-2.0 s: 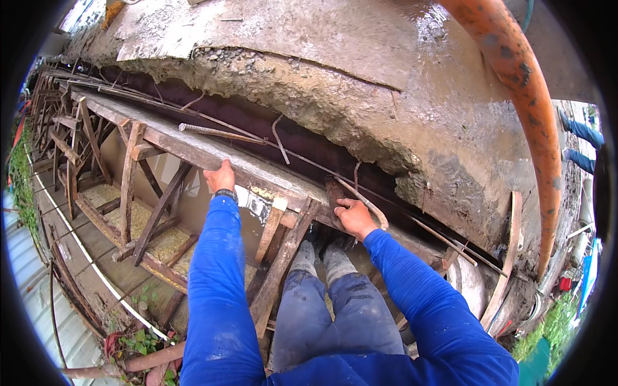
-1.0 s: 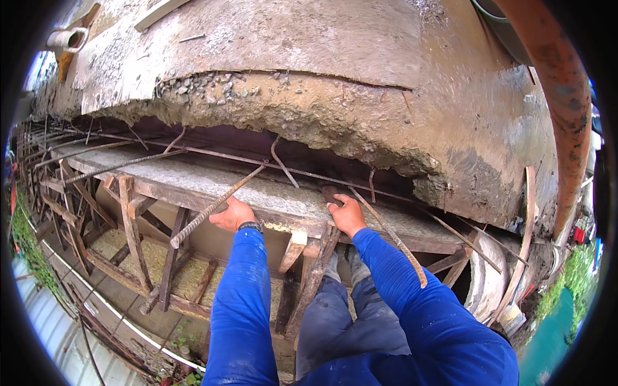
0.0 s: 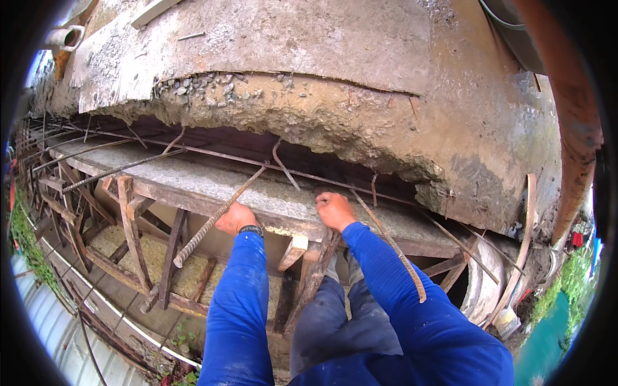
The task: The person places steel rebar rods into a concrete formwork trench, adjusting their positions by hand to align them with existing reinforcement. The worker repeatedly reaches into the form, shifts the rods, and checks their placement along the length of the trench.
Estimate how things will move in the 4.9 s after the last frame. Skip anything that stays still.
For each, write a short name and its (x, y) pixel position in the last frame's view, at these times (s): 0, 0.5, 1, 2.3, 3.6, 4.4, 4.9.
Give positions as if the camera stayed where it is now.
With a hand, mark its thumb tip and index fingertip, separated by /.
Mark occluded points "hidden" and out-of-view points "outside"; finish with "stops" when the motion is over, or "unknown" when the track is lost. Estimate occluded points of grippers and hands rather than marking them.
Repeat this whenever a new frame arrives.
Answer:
short dark wooden block: (324, 197) (316, 195) (315, 191) (311, 203) (308, 195) (325, 198) (326, 207)
right hand: (320, 202)/(318, 201) (317, 200)/(313, 198) (317, 195)/(312, 193) (313, 208)/(306, 203) (310, 202)/(304, 199) (333, 208)/(328, 206) (339, 233)/(334, 224)

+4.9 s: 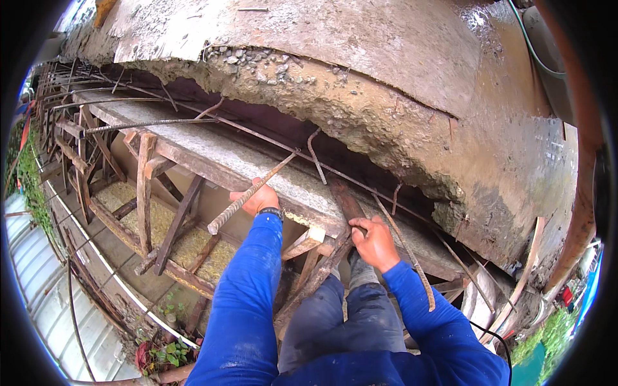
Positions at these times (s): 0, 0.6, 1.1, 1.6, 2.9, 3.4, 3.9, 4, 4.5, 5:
short dark wooden block: (349, 206) (358, 213) (347, 195) (353, 203) (338, 194) (338, 191) (347, 204) (341, 209) (376, 265) (419, 350)
left hand: (254, 179)/(240, 193) (255, 178)/(239, 192) (249, 177)/(233, 192) (249, 179)/(233, 192) (248, 179)/(234, 191) (252, 178)/(233, 191) (262, 172)/(240, 184) (252, 172)/(235, 177) (263, 279)/(256, 268) (302, 291)/(290, 271)
right hand: (356, 233)/(353, 224) (358, 239)/(359, 231) (338, 197)/(339, 196) (352, 215)/(351, 210) (331, 195)/(331, 194) (338, 200)/(336, 196) (356, 223)/(354, 217) (354, 229)/(351, 223) (397, 277)/(388, 267) (453, 350)/(444, 339)

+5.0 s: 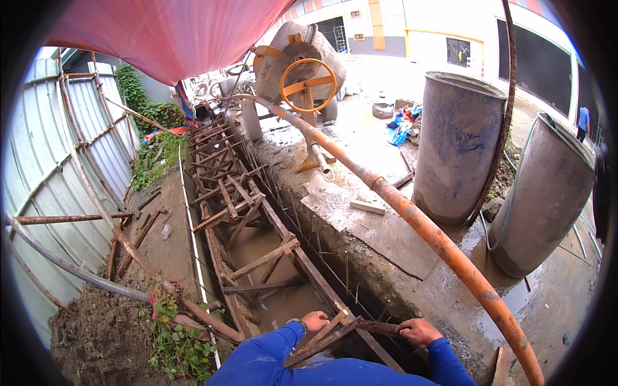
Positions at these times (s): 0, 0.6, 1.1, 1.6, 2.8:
short dark wooden block: (383, 329) (391, 356) (384, 360) (377, 364) (301, 356)
left hand: (328, 322)/(325, 317) (309, 335)/(305, 335) (291, 342)/(288, 342) (265, 356)/(265, 357) (301, 367)/(305, 346)
right hand: (403, 334)/(398, 332) (411, 354)/(408, 351) (401, 364)/(399, 363) (381, 363)/(379, 360) (301, 361)/(300, 353)

